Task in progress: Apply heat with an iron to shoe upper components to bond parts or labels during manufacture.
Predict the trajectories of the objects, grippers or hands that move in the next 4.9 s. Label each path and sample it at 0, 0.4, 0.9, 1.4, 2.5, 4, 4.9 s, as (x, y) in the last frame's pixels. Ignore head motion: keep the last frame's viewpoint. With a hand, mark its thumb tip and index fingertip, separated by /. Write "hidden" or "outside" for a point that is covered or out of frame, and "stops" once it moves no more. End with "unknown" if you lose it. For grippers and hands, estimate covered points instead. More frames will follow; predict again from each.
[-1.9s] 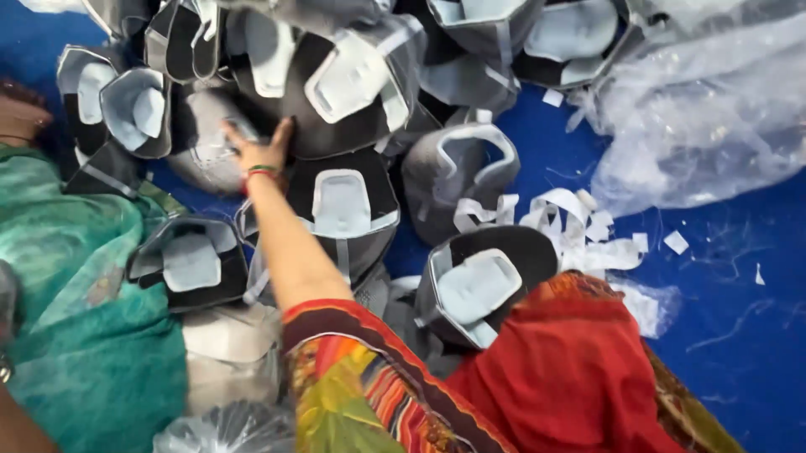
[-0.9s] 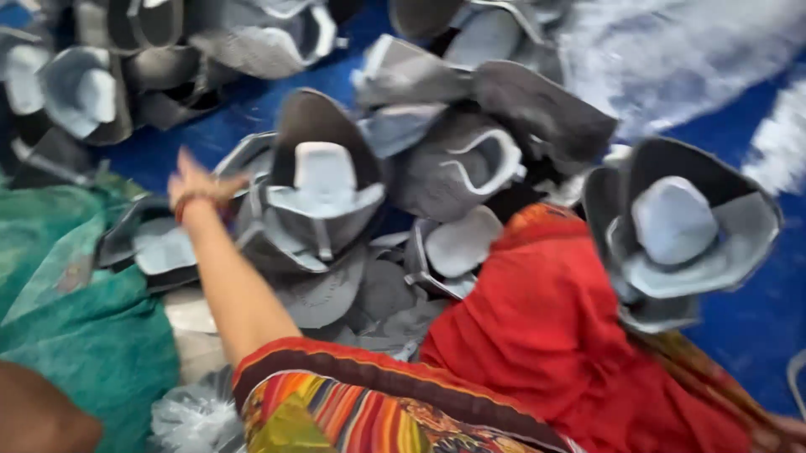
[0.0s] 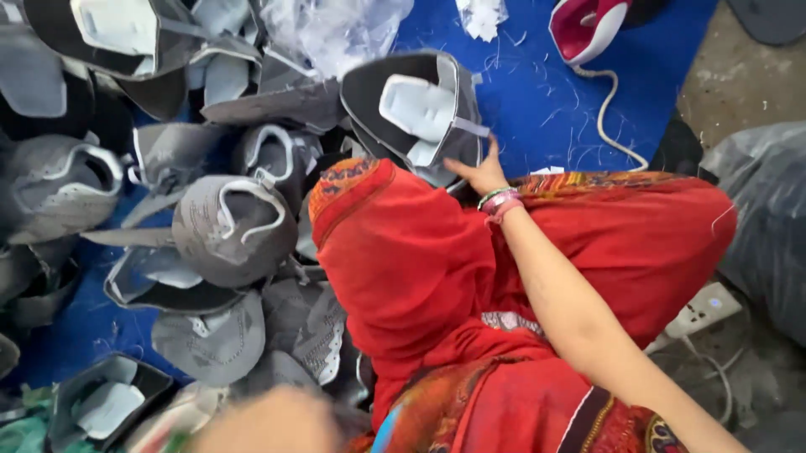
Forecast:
pink and white iron: (587, 28) (587, 28) (587, 28) (587, 28) (587, 28) (587, 28) (549, 86)
grey shoe upper with pale tongue: (413, 111) (372, 95) (309, 27) (560, 84) (508, 161) (504, 174) (512, 173)
grey shoe upper with pale tongue: (384, 154) (350, 154) (363, 141) (370, 131) stops
left hand: (276, 438)/(290, 394) (296, 156)/(253, 102) (338, 6)/outside (538, 56)/(530, 43) (494, 44)/(489, 50) (509, 127)/(508, 117) (505, 143)/(517, 117)
right hand: (449, 163)/(487, 129) (431, 147)/(443, 110) (405, 162)/(420, 105) (602, 77)/(569, 68) (516, 170)/(514, 160) (515, 172)/(526, 121) (542, 94)/(574, 72)

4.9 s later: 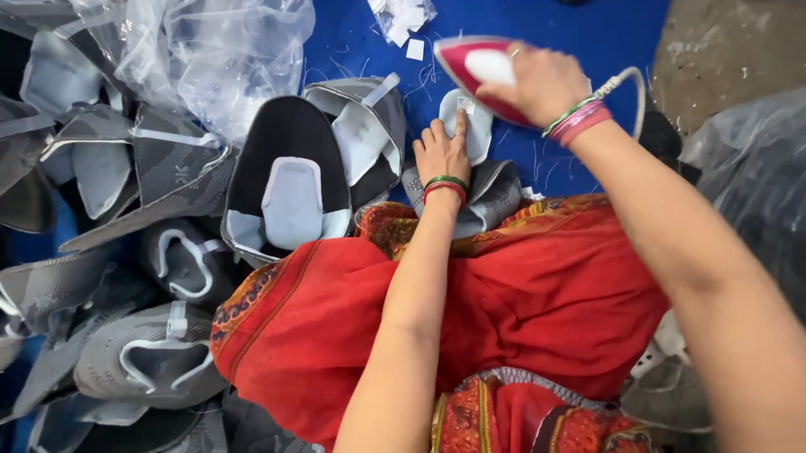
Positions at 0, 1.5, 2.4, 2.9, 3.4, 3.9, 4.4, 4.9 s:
pink and white iron: (494, 78) (515, 104) (549, 76) (572, 66) (582, 65) stops
grey shoe upper with pale tongue: (466, 176) (463, 174) outside hidden hidden hidden hidden hidden
grey shoe upper with pale tongue: (363, 132) (363, 132) (363, 132) (353, 155) (440, 99) (467, 183) (443, 173) (446, 150)
small white label: hidden hidden hidden hidden hidden hidden (402, 65) (420, 73)
left hand: (452, 141)/(461, 107) (494, 195)/(494, 154) outside (341, 144)/(323, 75) outside (482, 134)/(462, 117) (404, 72)/(403, 71) (410, 73)/(420, 77)
right hand: (486, 87)/(521, 52) (475, 121)/(503, 91) (547, 93)/(563, 91) (536, 113)/(558, 96) (490, 112)/(450, 78) (527, 131)/(545, 104) (451, 190)/(442, 169) (455, 164)/(467, 115)

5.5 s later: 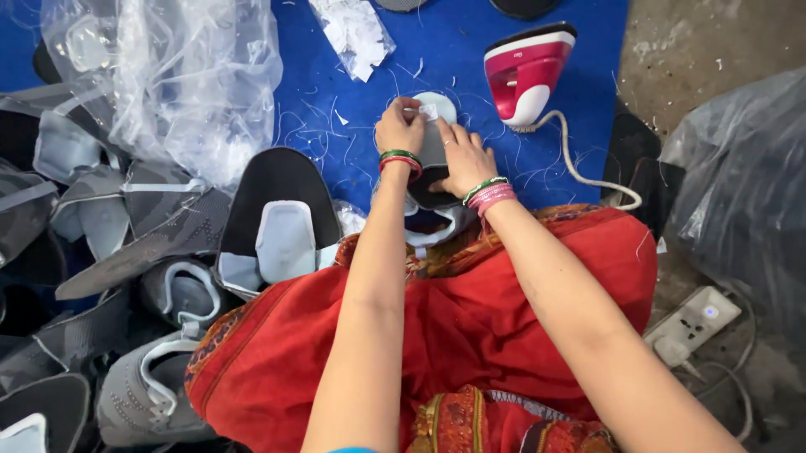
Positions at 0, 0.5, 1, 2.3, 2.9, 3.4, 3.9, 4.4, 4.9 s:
pink and white iron: (526, 78) (526, 78) (524, 63) (468, 126) (461, 115) (482, 31) (562, 90) (537, 85) (507, 114)
grey shoe upper with pale tongue: (280, 226) (280, 226) (280, 226) (280, 226) (280, 226) (280, 226) (280, 226) (271, 222) (329, 77)
left hand: (421, 115)/(415, 105) (425, 155)/(427, 116) (424, 149)/(430, 110) (481, 203)/(464, 158) (480, 204)/(463, 158) (473, 201)/(459, 159) unknown
right hand: (434, 189)/(441, 118) (444, 185)/(436, 110) (506, 94)/(533, 71) (449, 131)/(469, 97) (441, 115)/(464, 88) (469, 39)/(505, 19) (534, 112)/(559, 107) (536, 144)/(568, 134) (394, 131)/(367, 128)

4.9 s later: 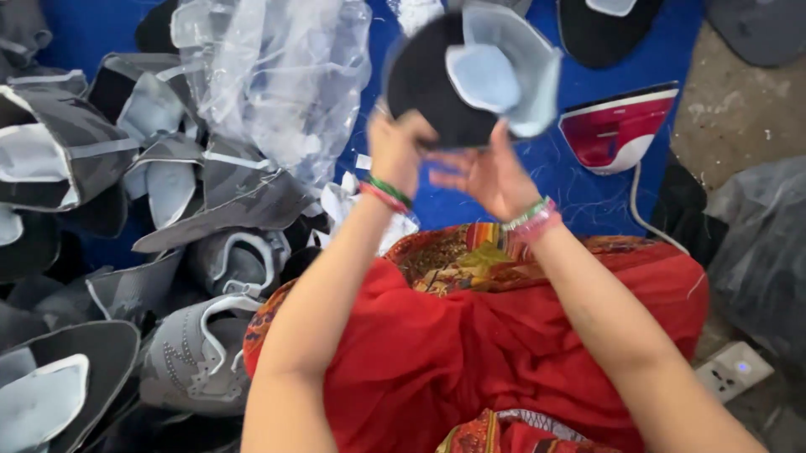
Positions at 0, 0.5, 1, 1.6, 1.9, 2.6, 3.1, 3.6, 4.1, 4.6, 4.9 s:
grey shoe upper with pale tongue: (469, 78) (492, 123) (470, 164) (456, 172) (457, 170) (462, 165) (461, 166) (471, 164) (471, 171) (476, 175) (475, 177)
small white label: hidden hidden hidden hidden hidden hidden hidden (315, 130) (381, 103) (467, 120) (469, 121)
large clear plastic bag: (280, 82) (280, 82) (280, 82) (280, 82) (268, 125) (266, 109) (267, 106) (270, 72) stops
left hand: (424, 119)/(418, 102) (476, 142)/(456, 117) (446, 131)/(435, 130) (330, 153)/(338, 143) (352, 162)/(357, 158) (292, 144)/(303, 129) (319, 150)/(318, 146) (308, 128)/(302, 117) (373, 103)/(375, 97) (462, 117)/(456, 116) (455, 137)/(450, 117)
right hand: (478, 139)/(448, 134) (515, 133)/(490, 125) (466, 211)/(462, 181) (462, 203)/(450, 178) (463, 200)/(449, 179) (465, 198)/(451, 180) (465, 197)/(450, 177) (469, 197)/(456, 179) (474, 186)/(472, 167) (474, 192)/(477, 123) (477, 191)/(473, 124)

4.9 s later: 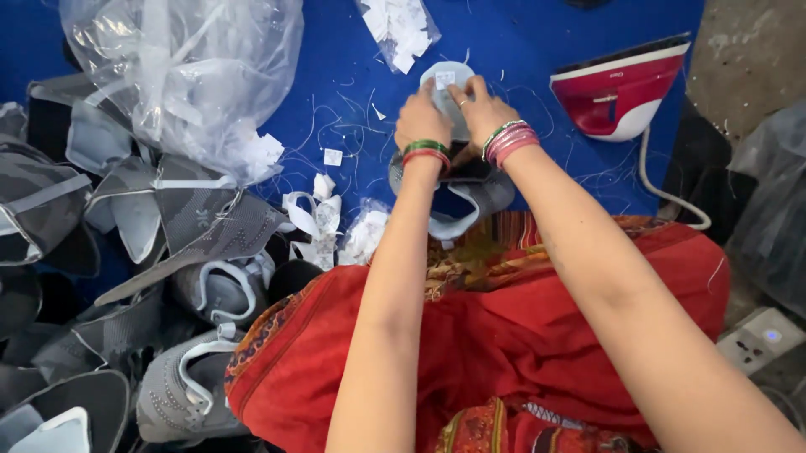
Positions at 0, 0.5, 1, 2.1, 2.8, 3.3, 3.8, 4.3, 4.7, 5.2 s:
pink and white iron: (617, 88) (617, 88) (628, 80) (511, 110) (531, 88) (541, 120) (543, 104) (547, 80) (556, 105) (681, 9)
grey shoe upper with pale tongue: (451, 157) (450, 160) (459, 148) (458, 146) (463, 156) (465, 164) (464, 161) (467, 164) (465, 164) (466, 174)
small white label: (445, 81) (450, 82) (456, 71) hidden hidden hidden hidden hidden hidden (481, 95)
left hand: (431, 101)/(423, 77) (438, 124)/(444, 85) (444, 115)/(454, 75) (516, 158)/(479, 116) (517, 183)/(489, 128) (513, 188)/(489, 134) (512, 189)/(490, 135) (514, 192)/(493, 136) (514, 190)/(494, 132) (508, 194)/(491, 143)
right hand: (462, 163)/(450, 84) (464, 162)/(460, 94) (604, 115)/(648, 97) (481, 73)/(506, 42) (492, 71)/(520, 36) (499, 101)/(523, 65) (493, 91)/(521, 56) (489, 86)/(520, 54) (483, 104)/(506, 75) (571, 30)/(608, 15)

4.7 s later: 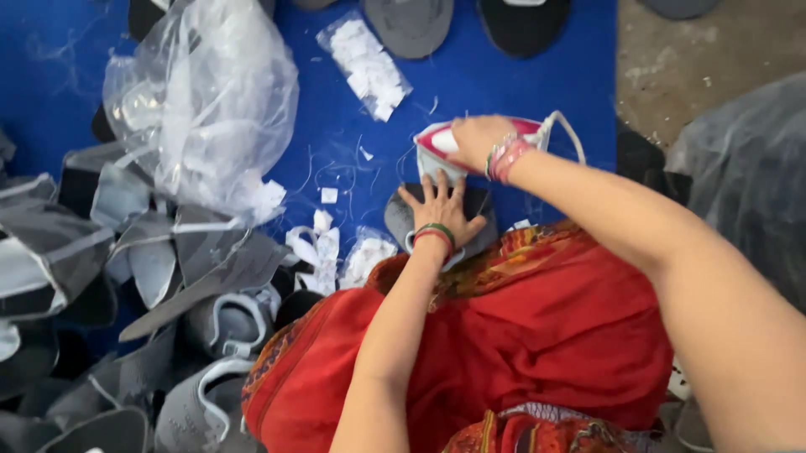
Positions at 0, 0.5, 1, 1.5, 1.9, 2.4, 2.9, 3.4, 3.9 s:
pink and white iron: (479, 143) (527, 71) (549, 116) (555, 125) (536, 112) stops
grey camouflage shoe upper: (214, 264) (214, 264) (214, 264) (214, 279) (204, 267) (403, 129) (442, 143) (448, 201) (438, 199)
right hand: (446, 158)/(461, 133) (499, 95)/(527, 82) (521, 157)/(541, 136) (568, 140)/(587, 116) (568, 128)/(580, 121) (437, 221)/(449, 137) (497, 104)/(460, 101) (477, 144)/(481, 133) (441, 233)/(437, 213)

